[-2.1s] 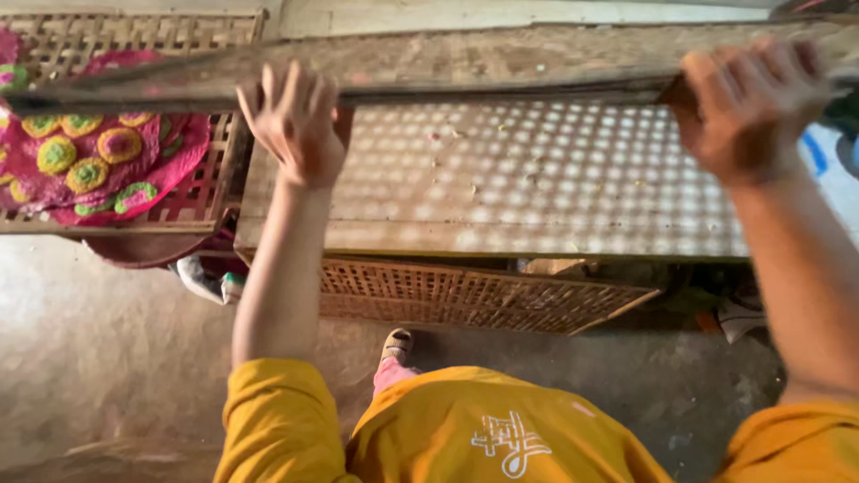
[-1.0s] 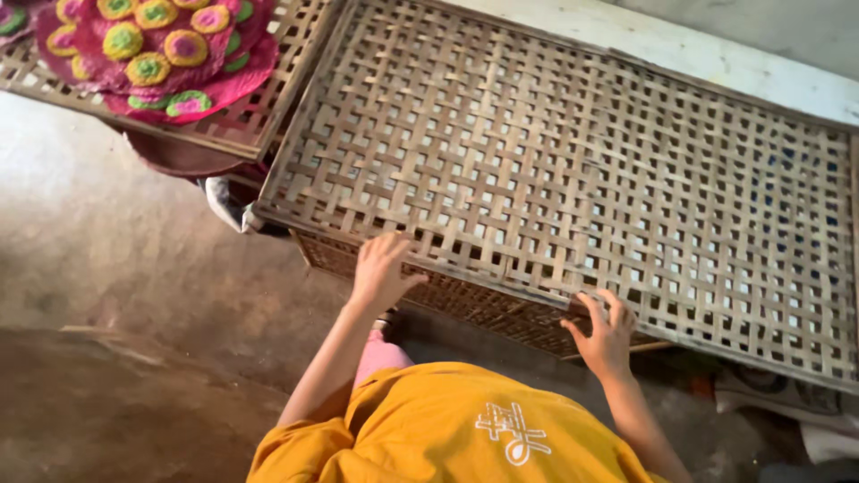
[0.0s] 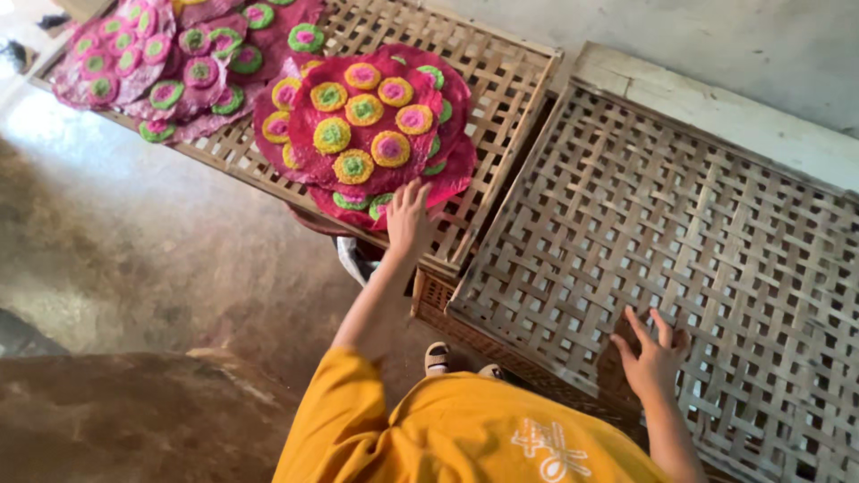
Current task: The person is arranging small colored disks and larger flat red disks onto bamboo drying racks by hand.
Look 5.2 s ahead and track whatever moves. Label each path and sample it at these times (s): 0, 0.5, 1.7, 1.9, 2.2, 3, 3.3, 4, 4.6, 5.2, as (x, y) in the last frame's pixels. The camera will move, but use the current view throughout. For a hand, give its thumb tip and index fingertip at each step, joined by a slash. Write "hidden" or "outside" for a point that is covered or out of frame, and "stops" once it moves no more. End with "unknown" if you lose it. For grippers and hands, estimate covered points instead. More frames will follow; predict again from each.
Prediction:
round red sheet: (365, 123) (355, 113) (388, 162) (408, 187) (415, 190) (415, 190) (415, 190) (415, 190) (399, 195) (535, 202)
round pink sheet: (289, 121) (280, 115) (337, 173) stops
yellow disk with pink center: hidden hidden hidden (456, 173) (469, 181) (589, 110) (579, 104) stops
yellow disk with pink center: hidden hidden (341, 21) (341, 21) (341, 21) (456, 112) (500, 99) (607, 100) (616, 115) (616, 115)
orange-yellow disk with pink center: hidden hidden (408, 141) (408, 141) (408, 141) (408, 141) (408, 141) (406, 126) (671, 117) (671, 117)
left hand: (437, 213)/(426, 185) (438, 188)/(441, 176) (332, 204)/(330, 173) (347, 217)/(331, 188) (353, 201)/(331, 174) (447, 143)/(439, 128) (506, 135)/(497, 127) (401, 140)/(386, 117) (339, 175)/(313, 155) (454, 172)/(448, 146)
right hand: (610, 337)/(624, 311) (617, 310)/(635, 293) (460, 157)/(463, 150) (476, 175)/(485, 156) (461, 182)/(460, 176) (596, 105)/(608, 97) (530, 124)/(518, 139) (601, 109)/(636, 86) (467, 174)/(479, 166) (611, 192)/(640, 177)

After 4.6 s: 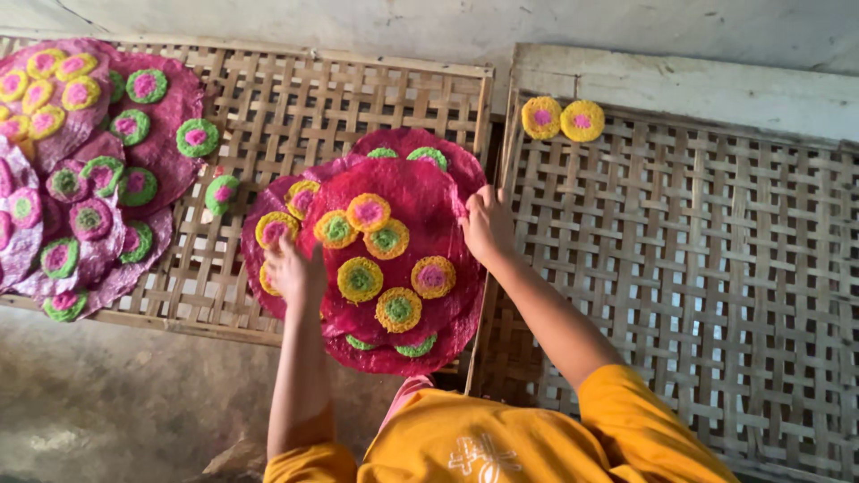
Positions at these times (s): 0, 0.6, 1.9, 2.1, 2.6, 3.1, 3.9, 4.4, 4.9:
round red sheet: (389, 248) (543, 233) (550, 235) (550, 235) (550, 235) (550, 235) (550, 235) (534, 228) (541, 221)
yellow disk with green center: (387, 239) (387, 239) (580, 159) (636, 131) (681, 113) (667, 123) stops
yellow disk with green center: (336, 229) (336, 229) (336, 229) (336, 229) (544, 231) (709, 148) (708, 132) stops
yellow disk with pink center: (432, 276) (432, 276) (432, 276) (432, 276) (432, 276) (598, 278) (667, 237) (755, 129) (749, 142)
bright yellow disk with green center: (358, 279) (358, 279) (358, 279) (358, 279) (358, 279) (358, 279) (358, 279) (358, 279) (524, 245)
left hand: (317, 246)/(282, 233) (449, 225)/(434, 198) (592, 146)/(585, 141) (579, 193)/(569, 172) (548, 223)/(539, 210) (601, 267)/(596, 232) (630, 240)/(628, 237) (479, 263)/(452, 246) (483, 257)/(467, 242)
right hand: (459, 215)/(471, 204) (627, 212)/(657, 194) (606, 147)/(594, 148) (655, 136)/(653, 126) (713, 102)/(728, 89) (705, 147)/(703, 140) (667, 230)/(664, 215) (747, 123)/(766, 111) (535, 270)/(537, 244)

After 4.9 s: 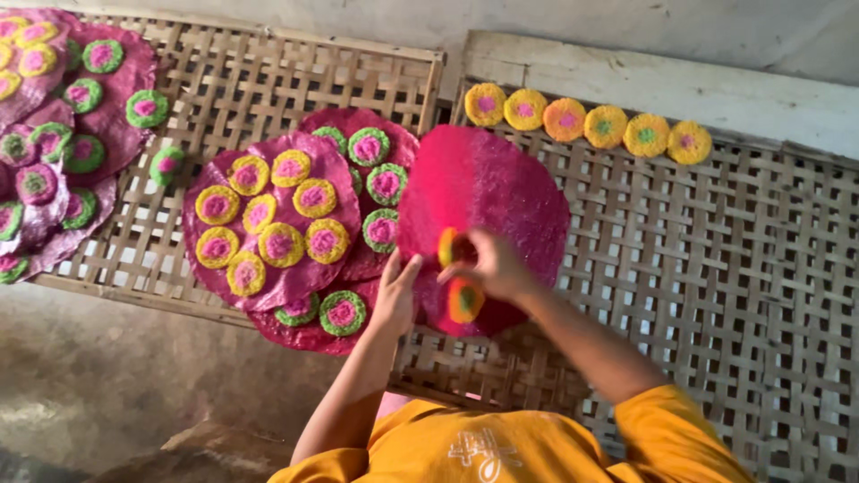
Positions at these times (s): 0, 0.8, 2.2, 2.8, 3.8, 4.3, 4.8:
round red sheet: (481, 225) (369, 229) (158, 256) (141, 230) stops
round pink sheet: (271, 221) (271, 221) (271, 221) (274, 240) (411, 259) stops
bright yellow disk with green center: (451, 248) (474, 151) (453, 144) stops
yellow disk with pink center: (326, 240) (326, 240) (326, 240) (326, 240) (477, 244) (532, 181) (537, 153)
yellow disk with pink center: (314, 197) (314, 197) (314, 197) (314, 197) (314, 197) (453, 208) (470, 170)
yellow disk with pink center: (290, 168) (290, 168) (290, 168) (290, 168) (407, 190) (397, 199) (397, 199)
left hand: (414, 260)/(404, 245) (333, 311)/(333, 299) (81, 308)/(56, 310) (297, 299)/(293, 281) (440, 210)/(436, 195) (452, 204)/(442, 186) (474, 178)/(469, 166)
right hand: (455, 273)/(462, 247) (487, 146)/(499, 134) (408, 202)/(422, 190) (333, 218)/(339, 217) (466, 265)/(465, 250) (541, 178)/(547, 171) (526, 156)/(527, 160)

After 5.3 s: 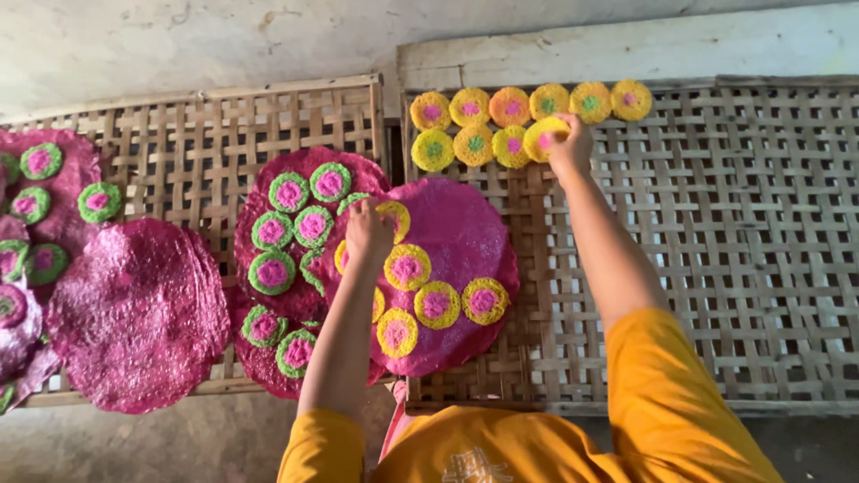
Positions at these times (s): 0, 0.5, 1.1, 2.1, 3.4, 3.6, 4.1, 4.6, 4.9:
round pink sheet: (419, 275) (419, 275) (419, 275) (414, 276) (462, 314) (423, 304) (370, 299) (361, 297) (352, 300)
yellow disk with pink center: (391, 221) (393, 231) (582, 141) (575, 139) stops
yellow disk with pink center: (483, 301) (483, 301) (483, 309) (612, 135) stops
yellow disk with pink center: (354, 256) (354, 256) (354, 256) (354, 256) (420, 271) (439, 233) (418, 183) stops
yellow disk with pink center: (355, 299) (355, 299) (355, 299) (355, 299) (355, 299) (355, 299) (355, 299) (359, 315) (456, 184)
left hand: (386, 217)/(366, 204) (407, 210)/(392, 195) (474, 311)/(475, 281) (482, 350)/(476, 305) (388, 306)/(385, 307) (357, 309)/(354, 313) (308, 327)/(299, 326) (317, 326)/(324, 319) (304, 321)/(304, 313)
right hand: (548, 132)/(555, 116) (452, 211)/(458, 203) (582, 138)/(590, 132) (618, 137)/(625, 129) (440, 260)/(439, 249) (463, 215)/(460, 213) (439, 167)/(442, 157) (367, 316)/(370, 291) (464, 181)/(461, 171)

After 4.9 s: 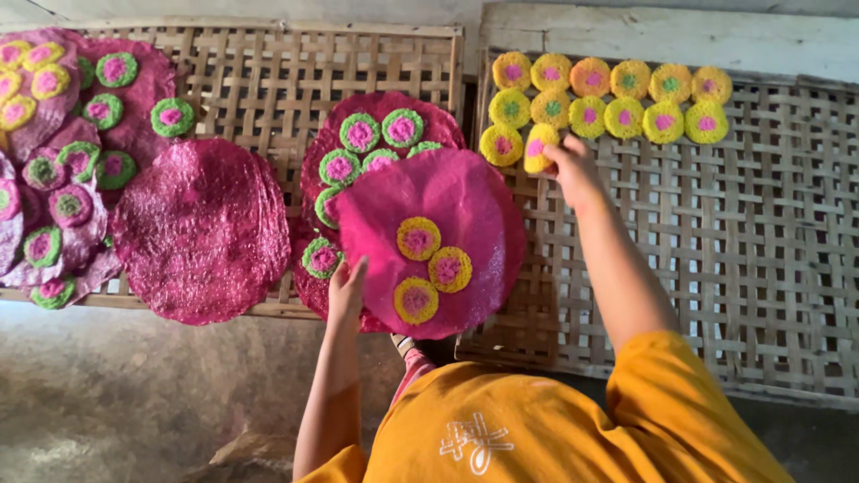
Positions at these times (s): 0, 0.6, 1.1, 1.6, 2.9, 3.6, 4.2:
round pink sheet: (429, 241) (440, 221) (442, 204) (442, 204) (442, 204) (493, 212) (511, 225)
yellow disk with pink center: (417, 239) (443, 215) (573, 146) stops
yellow disk with pink center: (450, 268) (450, 268) (450, 268) (443, 237) (609, 154) stops
yellow disk with pink center: (415, 301) (415, 301) (415, 301) (415, 301) (493, 240) (552, 242) (651, 158)
left hand: (366, 261)/(363, 255) (384, 232)/(398, 231) (352, 224)/(327, 208) (433, 244)/(414, 226) (478, 237)/(462, 225) (505, 297)/(500, 264) (508, 288)/(501, 274)
right hand: (547, 146)/(543, 137) (430, 233)/(444, 215) (582, 140)/(588, 132) (480, 232)/(479, 227) (485, 236)/(470, 238) (523, 270)/(522, 255) (650, 153)/(660, 146)

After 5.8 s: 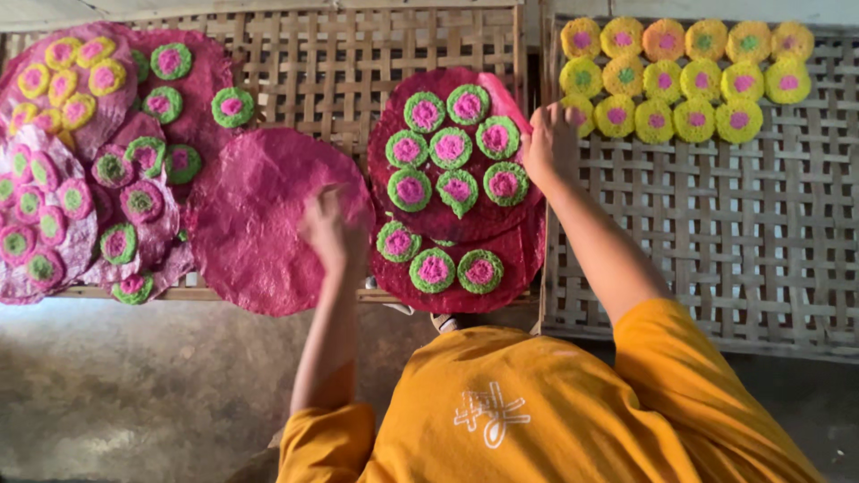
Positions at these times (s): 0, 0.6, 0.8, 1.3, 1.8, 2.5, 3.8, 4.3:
round pink sheet: (279, 219) (271, 190) stops
round dark red sheet: (451, 154) (562, 206) (579, 198) stops
green disk with pink center: (456, 190) (456, 190) (456, 190) (560, 246) (557, 239) (548, 239) stops
left hand: (353, 213)/(347, 193) (413, 202)/(386, 173) (430, 202)/(408, 174) (538, 255)/(552, 245) (542, 247)/(544, 239) (536, 254)/(535, 244) (562, 167)/(573, 159) (575, 156)/(580, 132)
right hand: (524, 131)/(535, 120) (651, 214)/(669, 210) (595, 249)/(615, 240) (550, 278)/(552, 267) (554, 270)/(553, 261) (546, 257)/(551, 252) (600, 211)/(603, 209) (581, 216)/(596, 207)

